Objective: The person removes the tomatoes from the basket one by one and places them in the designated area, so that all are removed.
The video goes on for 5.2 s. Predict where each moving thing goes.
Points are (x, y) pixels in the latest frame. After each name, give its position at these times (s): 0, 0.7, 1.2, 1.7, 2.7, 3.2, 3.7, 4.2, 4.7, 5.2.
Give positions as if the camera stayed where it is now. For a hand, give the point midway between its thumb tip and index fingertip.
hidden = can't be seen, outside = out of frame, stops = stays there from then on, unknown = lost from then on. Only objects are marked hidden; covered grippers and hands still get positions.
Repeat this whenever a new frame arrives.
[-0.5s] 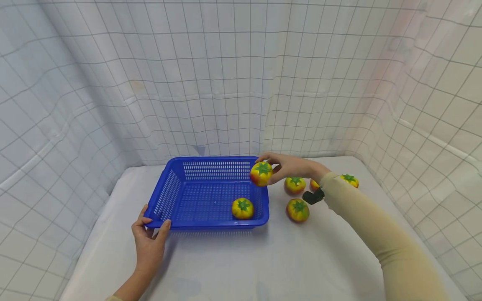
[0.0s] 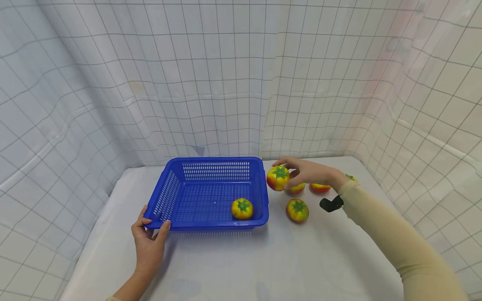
yellow-red toy tomato: (278, 178) (308, 189) (323, 204) (327, 208) stops
right hand: (272, 176) (302, 187) (317, 202) (322, 207) (322, 208) (323, 207) (325, 208) (330, 210) (336, 205) (333, 201)

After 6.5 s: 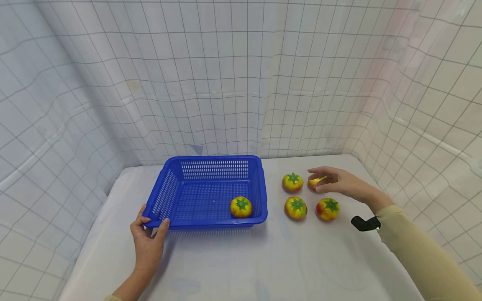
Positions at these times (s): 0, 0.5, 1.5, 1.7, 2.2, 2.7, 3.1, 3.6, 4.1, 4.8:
right hand: (305, 182) (275, 176) (232, 183) (229, 189) (231, 196) (231, 202) (231, 204) (229, 208) stops

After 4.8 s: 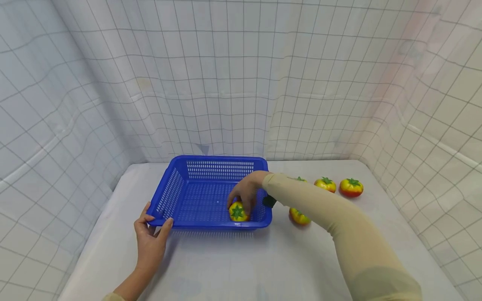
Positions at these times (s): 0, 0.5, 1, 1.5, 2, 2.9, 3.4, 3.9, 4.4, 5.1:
yellow-red toy tomato: (239, 212) (238, 213) (236, 208) (241, 190) (247, 184) (264, 180) (274, 180) (286, 181) (299, 183) (319, 185)
right hand: (230, 212) (231, 214) (229, 207) (233, 189) (240, 181) (257, 178) (267, 177) (279, 178) (293, 180) (312, 184)

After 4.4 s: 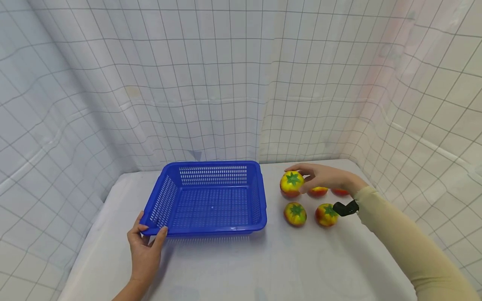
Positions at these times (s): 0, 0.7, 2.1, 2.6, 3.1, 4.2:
yellow-red toy tomato: (291, 184) (311, 185) (338, 197) (346, 200) (352, 204) (355, 214)
right hand: (285, 181) (304, 184) (332, 196) (342, 198) (348, 203) (349, 212)

